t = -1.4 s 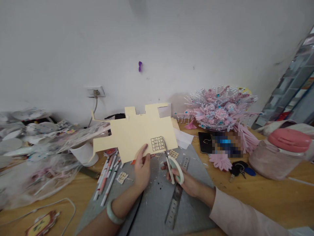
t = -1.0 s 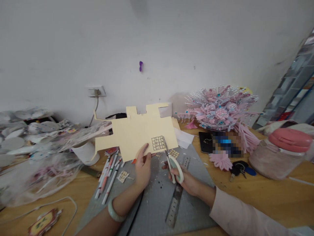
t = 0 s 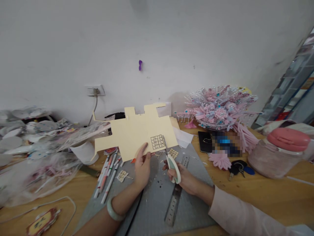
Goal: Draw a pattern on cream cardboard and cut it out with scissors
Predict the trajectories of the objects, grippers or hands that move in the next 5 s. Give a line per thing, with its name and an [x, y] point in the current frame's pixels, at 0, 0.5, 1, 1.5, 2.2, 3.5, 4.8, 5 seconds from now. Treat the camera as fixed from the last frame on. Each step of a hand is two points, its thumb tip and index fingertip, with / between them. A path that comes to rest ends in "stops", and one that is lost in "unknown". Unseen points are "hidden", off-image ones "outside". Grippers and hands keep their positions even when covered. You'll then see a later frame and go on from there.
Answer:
large cream cardboard sheet: [138, 133] [139, 134] [139, 133] [140, 133] [147, 131] [151, 128] [155, 133] [155, 132]
left hand: [150, 151]/[146, 144] [150, 151]/[146, 144] [150, 152]/[146, 144] [150, 152]/[146, 144] [152, 154]/[151, 147] [145, 151]/[147, 141] [141, 153]/[146, 140] [142, 153]/[146, 141]
right hand: [166, 172]/[164, 165] [167, 171]/[165, 166] [165, 172]/[164, 166] [165, 173]/[165, 168] [177, 160]/[169, 160] [174, 164]/[169, 163] [173, 165]/[170, 169] [173, 165]/[171, 170]

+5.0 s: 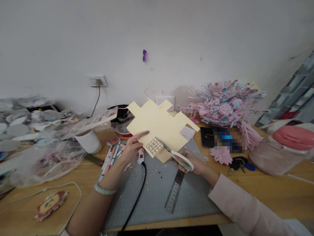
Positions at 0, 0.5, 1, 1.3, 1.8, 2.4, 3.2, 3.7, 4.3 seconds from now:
scissors with white and mint handles: [175, 155] [175, 155] [176, 155] [176, 155] [176, 155] [176, 155] [180, 158] [184, 154] [183, 159]
large cream cardboard sheet: [158, 125] [158, 125] [158, 125] [159, 126] [159, 127] [160, 127] [162, 129] [177, 122] [178, 127]
left hand: [144, 145]/[149, 133] [145, 145]/[149, 133] [145, 146]/[150, 133] [146, 145]/[150, 133] [147, 146]/[151, 134] [147, 146]/[150, 134] [145, 148]/[151, 136] [153, 143]/[164, 134] [156, 147]/[169, 141]
right hand: [175, 157]/[173, 162] [175, 157]/[173, 163] [177, 157]/[173, 163] [177, 157]/[174, 164] [175, 157]/[175, 163] [176, 157]/[175, 162] [183, 159]/[181, 166] [189, 154]/[182, 164] [190, 161]/[183, 168]

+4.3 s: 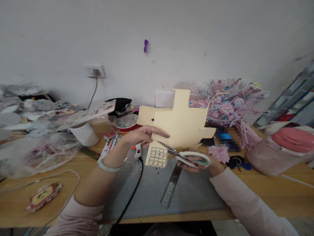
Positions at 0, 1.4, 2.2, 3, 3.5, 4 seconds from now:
large cream cardboard sheet: [179, 123] [180, 127] stops
left hand: [154, 143]/[168, 138] [156, 139]/[170, 140] [156, 142]/[170, 142] stops

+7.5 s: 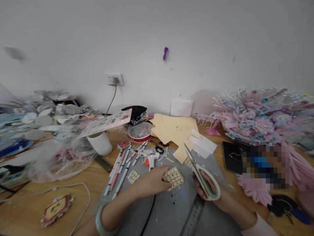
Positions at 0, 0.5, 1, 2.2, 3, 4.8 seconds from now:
scissors with white and mint handles: [199, 173] [202, 169] [197, 172] [195, 177] [190, 186] [191, 187]
cream cardboard square with black pattern: [174, 178] [176, 172] [169, 166] [168, 168] [168, 170] [173, 177]
left hand: [169, 185]/[171, 180] [179, 181]/[182, 175] [170, 165]/[177, 172] [165, 164]/[175, 172] [166, 164]/[176, 173] [171, 174]/[174, 182]
right hand: [200, 172]/[192, 177] [210, 172]/[194, 172] [202, 182]/[186, 178] [202, 178]/[188, 184] [197, 189]/[184, 190] [194, 201]/[187, 195]

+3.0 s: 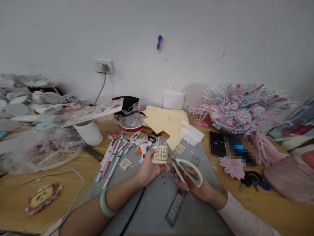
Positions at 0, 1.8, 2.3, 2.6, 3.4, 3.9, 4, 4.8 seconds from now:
cream cardboard square with black pattern: [160, 154] [164, 159] [163, 157] [162, 155] [160, 151] stops
left hand: [158, 149]/[167, 156] [163, 157]/[165, 164] [161, 153]/[162, 156] [162, 150]/[161, 152] [158, 145]/[157, 147] [165, 152]/[163, 156] [165, 151]/[162, 155] [165, 152]/[162, 159]
right hand: [186, 167]/[174, 170] [183, 177]/[176, 174] [182, 176]/[174, 172] [182, 176]/[175, 172] [181, 177]/[173, 172] [181, 179]/[175, 174] [180, 179]/[174, 174] [180, 177]/[172, 175]

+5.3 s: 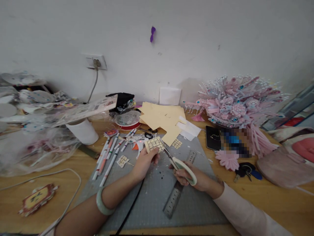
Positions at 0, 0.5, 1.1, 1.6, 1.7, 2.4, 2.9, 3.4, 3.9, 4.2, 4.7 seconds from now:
cream cardboard square with black pattern: [154, 146] [154, 146] [156, 147] [157, 148] [157, 148] [157, 149] [156, 148] [156, 148] [156, 148] [157, 149] [159, 151]
left hand: [161, 147]/[157, 153] [159, 146]/[156, 150] [161, 149]/[158, 155] [163, 150]/[165, 159] [164, 151]/[166, 161] [163, 151]/[165, 161] [163, 150]/[164, 157] [161, 150]/[161, 157] [160, 149]/[159, 155] [160, 148]/[157, 153] [163, 152]/[163, 157]

